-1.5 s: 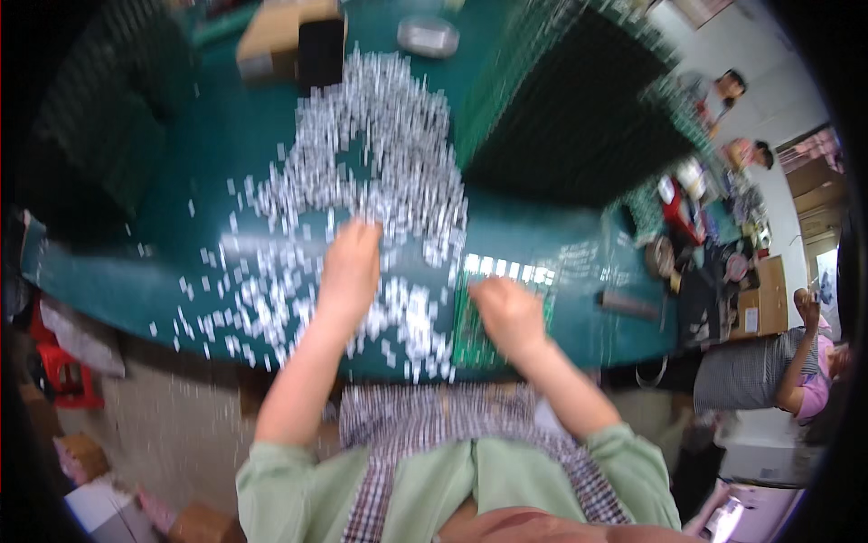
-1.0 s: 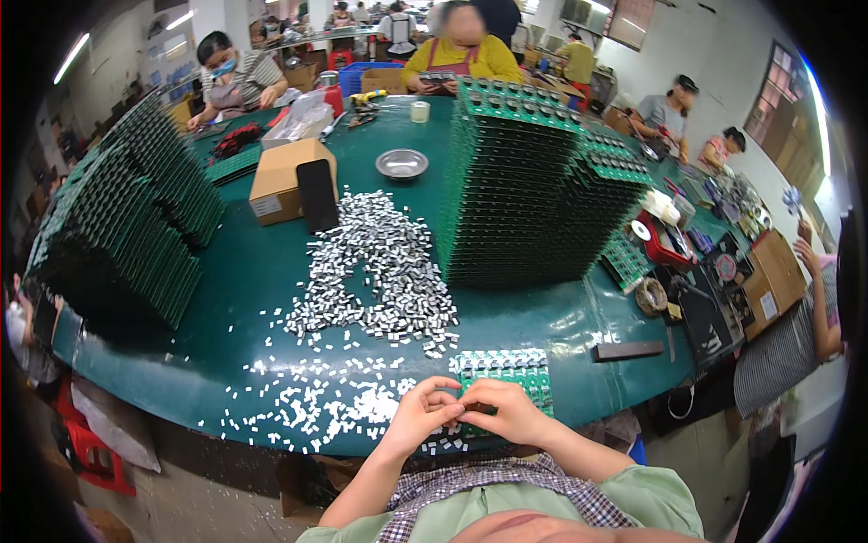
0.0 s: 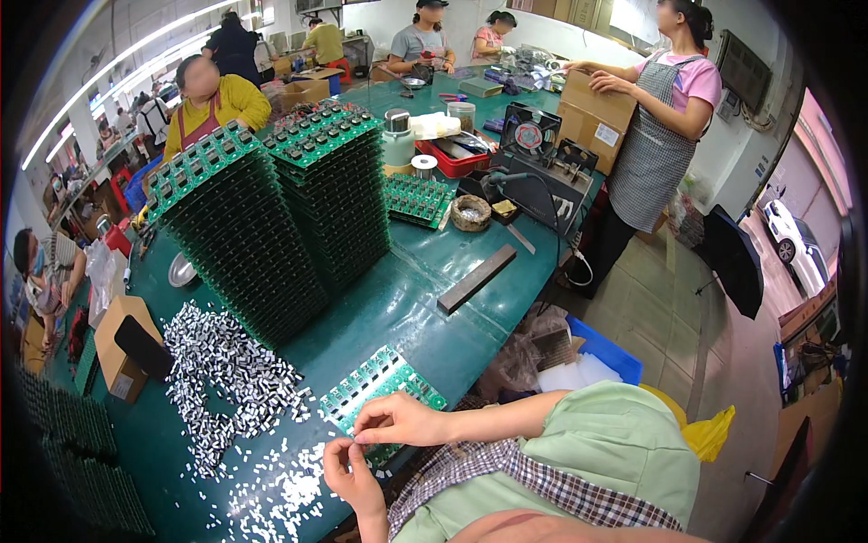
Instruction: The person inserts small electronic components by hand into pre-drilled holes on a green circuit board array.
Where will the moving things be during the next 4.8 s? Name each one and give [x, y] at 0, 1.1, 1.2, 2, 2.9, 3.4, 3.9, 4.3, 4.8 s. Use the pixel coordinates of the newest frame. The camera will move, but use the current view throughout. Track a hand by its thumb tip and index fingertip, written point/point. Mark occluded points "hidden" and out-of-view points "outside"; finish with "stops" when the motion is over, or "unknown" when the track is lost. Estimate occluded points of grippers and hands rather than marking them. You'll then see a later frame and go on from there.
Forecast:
small black and white component: [354, 438] [369, 430] [368, 431] [351, 399] [350, 400] [351, 399] [350, 397] [351, 399] [350, 405]
left hand: [354, 443]/[351, 443] [367, 442]/[358, 434] [366, 442]/[358, 436] [307, 416]/[296, 402] [298, 418]/[290, 403] stops
right hand: [361, 439]/[359, 435] [375, 434]/[367, 425] [375, 434]/[368, 425] [360, 397]/[354, 395] [360, 397]/[352, 395] [361, 396]/[354, 395] [360, 395]/[351, 393] [363, 396]/[354, 394] [368, 402]/[357, 402]

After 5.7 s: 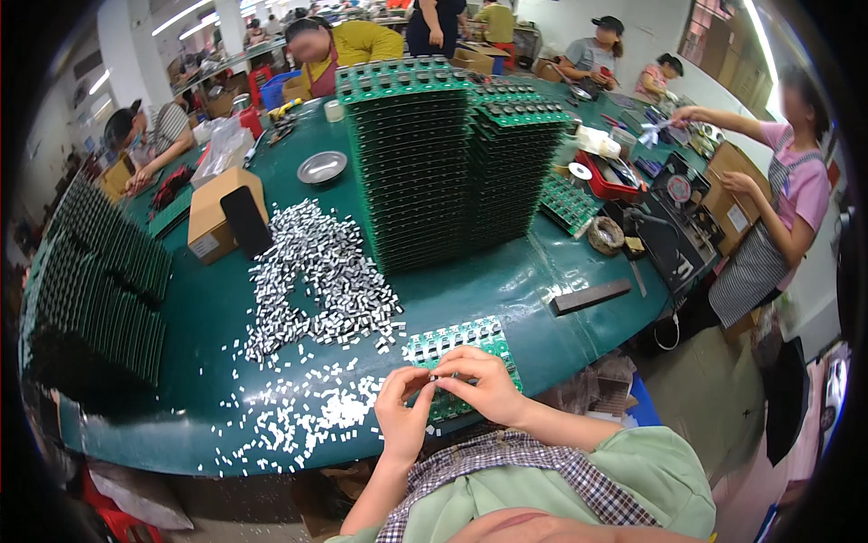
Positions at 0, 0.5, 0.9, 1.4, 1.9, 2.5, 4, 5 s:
small black and white component: [433, 377] [432, 380] [433, 387] [444, 378] [450, 386] [453, 396] [455, 346] hidden
left hand: [433, 385]/[427, 372] [427, 386]/[422, 384] [430, 392]/[425, 392] [435, 388]/[432, 377] [440, 391]/[434, 384] [444, 400]/[440, 394] [383, 346]/[378, 338] [423, 380]/[425, 365]
right hand: [441, 382]/[436, 372] [439, 389]/[434, 377] [438, 395]/[437, 383] [451, 385]/[450, 373] [456, 389]/[453, 377] [457, 401]/[455, 388] [462, 348]/[460, 342] [447, 380]/[442, 365]

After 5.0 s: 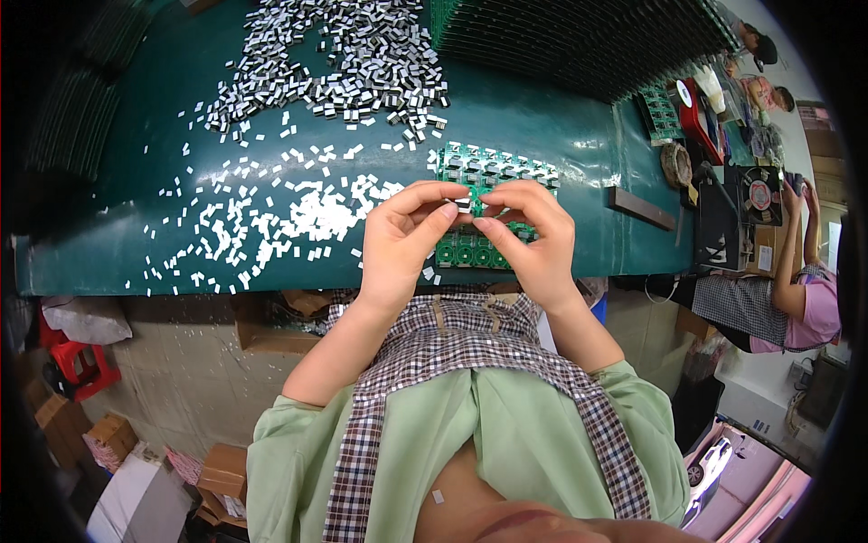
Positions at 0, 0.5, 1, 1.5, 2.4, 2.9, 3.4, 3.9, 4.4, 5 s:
small black and white component: [461, 205] [490, 220] [499, 246] [498, 227] [510, 218] [526, 181] [506, 180] [507, 180] hidden hidden
small black and white component: hidden hidden hidden hidden hidden hidden hidden hidden [489, 179] [500, 211]
left hand: [454, 208]/[463, 190] [470, 228]/[471, 215] [481, 242]/[478, 237] [480, 228]/[484, 217] [487, 223]/[491, 212] [440, 141]/[430, 129] [415, 135]/[415, 129] [412, 129]/[415, 120] [468, 196]/[475, 165] [483, 221]/[483, 211]
right hand: [482, 221]/[486, 200] [489, 229]/[497, 213] [489, 252]/[491, 232] [499, 235]/[507, 218] [509, 227]/[516, 212] [532, 192]/[535, 180] [516, 188]/[515, 180] [517, 187]/[516, 179] [499, 209]/[503, 181] [494, 225]/[503, 209]

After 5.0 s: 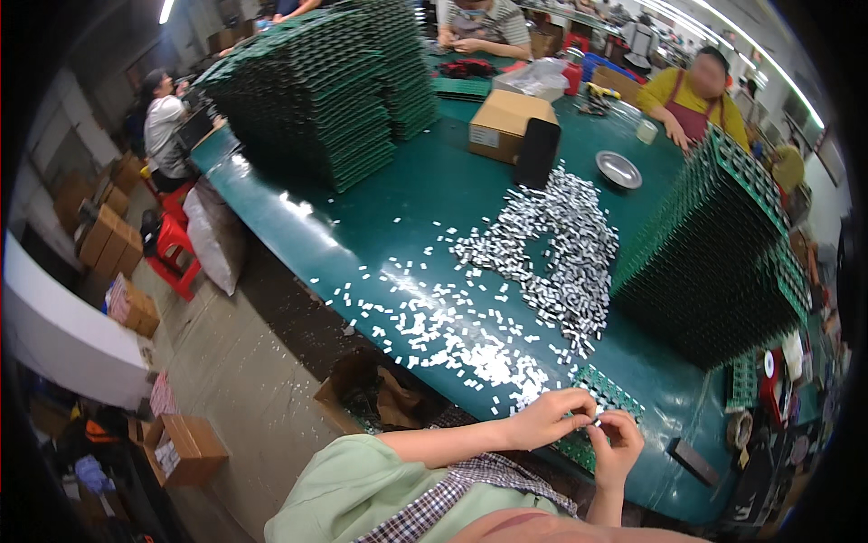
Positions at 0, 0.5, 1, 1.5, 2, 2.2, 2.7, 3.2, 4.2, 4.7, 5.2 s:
white spool of solder wire: [768, 364] [768, 364] [768, 364] [768, 364] [768, 364] [768, 364] [768, 364] [768, 364] [768, 364] [763, 360] [779, 342]
small black and white component: [597, 421] [598, 432] [599, 421] [600, 418] [612, 420] [626, 418] [627, 422] [618, 412] hidden hidden hidden
left hand: [584, 422]/[587, 415] [590, 430]/[591, 424] [591, 426]/[598, 414] [589, 422]/[589, 414] [577, 417]/[576, 409] [525, 357]/[521, 352] [558, 353]/[564, 345] [566, 353]/[569, 345] [562, 334]/[562, 332] [568, 333]/[568, 328] [550, 321]/[552, 316]
right hand: [587, 429]/[599, 420] [590, 434]/[601, 426] [595, 429]/[605, 422] [594, 426]/[606, 420] [609, 426]/[614, 419] [625, 424]/[629, 415] [630, 429]/[635, 421] [621, 420]/[624, 414] [726, 384]/[729, 382] [753, 362]/[771, 362] [773, 337]/[783, 339]

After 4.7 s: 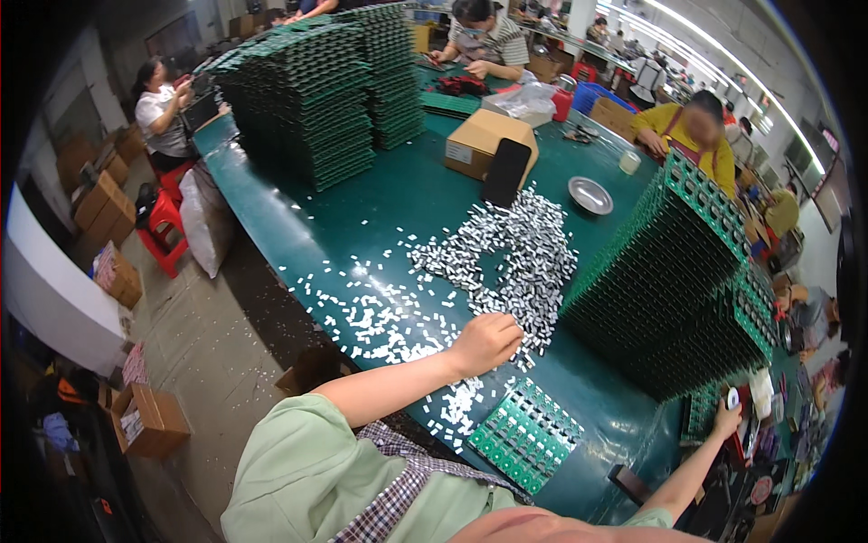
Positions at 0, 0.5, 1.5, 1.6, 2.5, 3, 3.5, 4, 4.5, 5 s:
white spool of solder wire: [732, 399] [750, 382] [635, 375] [633, 354] [427, 4] [423, 33] [456, 131] [462, 136] [479, 138] [456, 126]
left hand: [517, 342]/[517, 337] [502, 329]/[504, 325] [603, 412]/[633, 342] [617, 384]/[638, 322] outside [400, 23]/[425, 14] [444, 116]/[455, 120] [448, 121]/[460, 121] [480, 124]/[467, 124] [467, 108]/[441, 109]
right hand: [722, 401]/[742, 402] [744, 376]/[756, 379] [650, 384]/[625, 369] [646, 364]/[621, 352] [615, 420]/[600, 415] [558, 378]/[552, 340] [512, 238]/[499, 234] [498, 288]/[498, 293] [505, 250]/[498, 235] [478, 270]/[492, 242]

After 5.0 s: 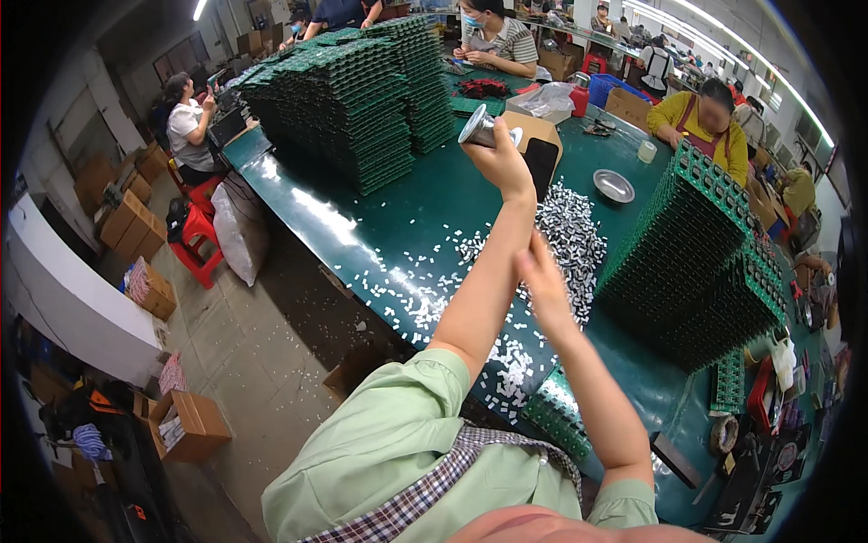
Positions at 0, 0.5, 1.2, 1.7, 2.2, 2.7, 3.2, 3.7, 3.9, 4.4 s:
white spool of solder wire: [488, 133] [512, 150] [515, 117] [475, 49] [498, 51] [541, 66] [541, 74] [568, 87] [582, 91] [585, 87]
left hand: [496, 117]/[472, 118] [493, 130]/[515, 127] [512, 101]/[516, 102] [493, 42]/[486, 42] [512, 47]/[499, 46] [552, 84]/[536, 56] [556, 95]/[547, 64] [574, 95]/[562, 88] [587, 98]/[571, 88] [592, 94]/[574, 86]
right hand: [520, 257]/[528, 233] [478, 308]/[492, 274] [567, 306]/[561, 291] [632, 409]/[630, 405] [655, 460]/[656, 455] [658, 464]/[654, 460] [654, 467]/[649, 464] [651, 472]/[646, 473] stops

